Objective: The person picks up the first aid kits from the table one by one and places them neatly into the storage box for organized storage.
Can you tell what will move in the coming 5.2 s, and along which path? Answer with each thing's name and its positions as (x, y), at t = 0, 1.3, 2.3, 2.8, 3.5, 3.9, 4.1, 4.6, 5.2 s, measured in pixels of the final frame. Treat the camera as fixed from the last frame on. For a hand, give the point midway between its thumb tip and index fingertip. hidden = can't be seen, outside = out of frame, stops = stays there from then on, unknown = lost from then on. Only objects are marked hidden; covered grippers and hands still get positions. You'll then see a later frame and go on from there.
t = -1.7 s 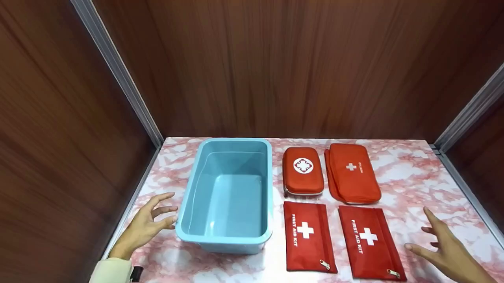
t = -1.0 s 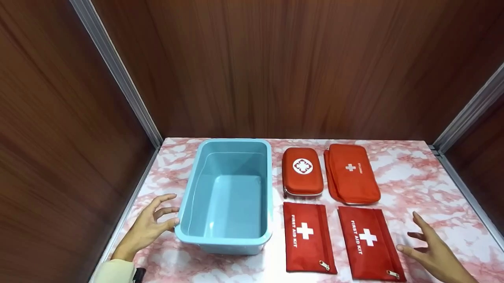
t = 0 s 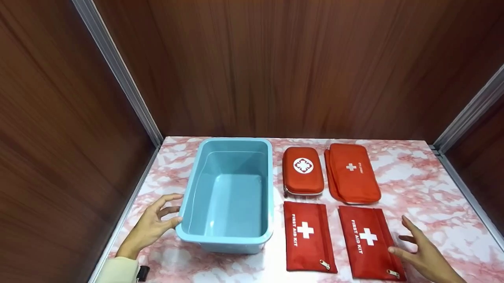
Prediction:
flat red first aid pouch: (371, 242) (371, 242) (370, 241) (370, 240) (369, 234) (371, 228) (373, 225) (371, 222) (369, 216)
right hand: (398, 229) (384, 234) (379, 235) (385, 231) (386, 223) (390, 217) (392, 215) (391, 211) (391, 206)

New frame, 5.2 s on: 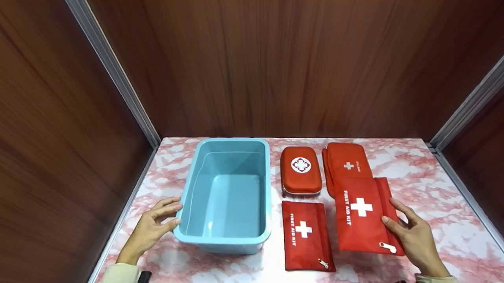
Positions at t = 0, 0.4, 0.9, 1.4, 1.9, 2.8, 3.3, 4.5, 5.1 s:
flat red first aid pouch: (366, 215) (362, 210) (352, 205) (341, 203) (329, 204) (312, 199) (302, 198) (277, 202) (265, 200)
right hand: (388, 204) (384, 199) (373, 194) (363, 191) (351, 192) (335, 187) (324, 185) (299, 187) (286, 186)

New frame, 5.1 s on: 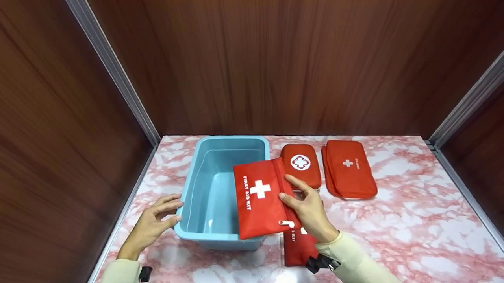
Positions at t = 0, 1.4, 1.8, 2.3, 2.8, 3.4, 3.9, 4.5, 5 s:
flat red first aid pouch: (265, 197) (244, 189) (237, 189) (233, 191) (238, 212) stops
right hand: (286, 183) (264, 173) (257, 173) (254, 176) (254, 177) (256, 178) (262, 181) (271, 189) (279, 191)

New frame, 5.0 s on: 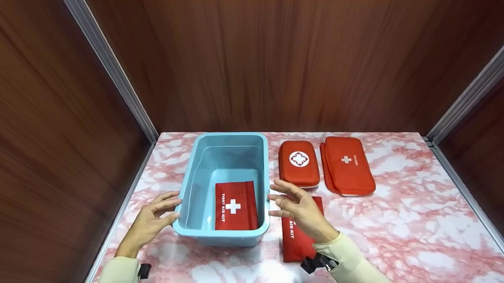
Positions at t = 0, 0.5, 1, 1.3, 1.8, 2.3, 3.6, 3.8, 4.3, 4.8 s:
right hand: (278, 187) (285, 190) (289, 194) (292, 198) (295, 200) (299, 203) (310, 208) (313, 208) (318, 211) (315, 217)

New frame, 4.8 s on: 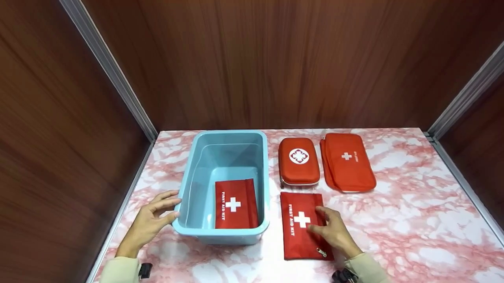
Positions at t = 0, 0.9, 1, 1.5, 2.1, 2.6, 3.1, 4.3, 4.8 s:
flat red first aid pouch: (306, 226) (304, 226) (303, 225) (301, 222) (302, 215) (304, 207) (305, 197) (296, 185) (285, 184)
right hand: (315, 214) (318, 214) (318, 213) (319, 209) (323, 203) (326, 194) (327, 185) (319, 171) (309, 170)

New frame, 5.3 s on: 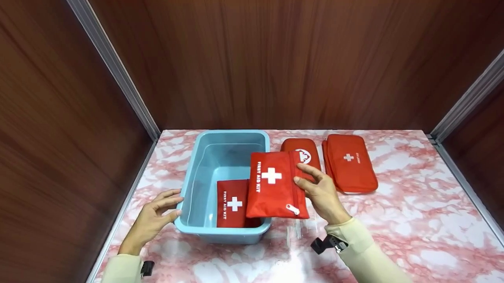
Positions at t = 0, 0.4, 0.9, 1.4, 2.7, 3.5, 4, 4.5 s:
flat red first aid pouch: (276, 185) (268, 185) (261, 184) (253, 183) (251, 196) stops
right hand: (299, 169) (291, 169) (284, 167) (275, 166) (271, 164) (282, 162) (289, 163) (297, 162)

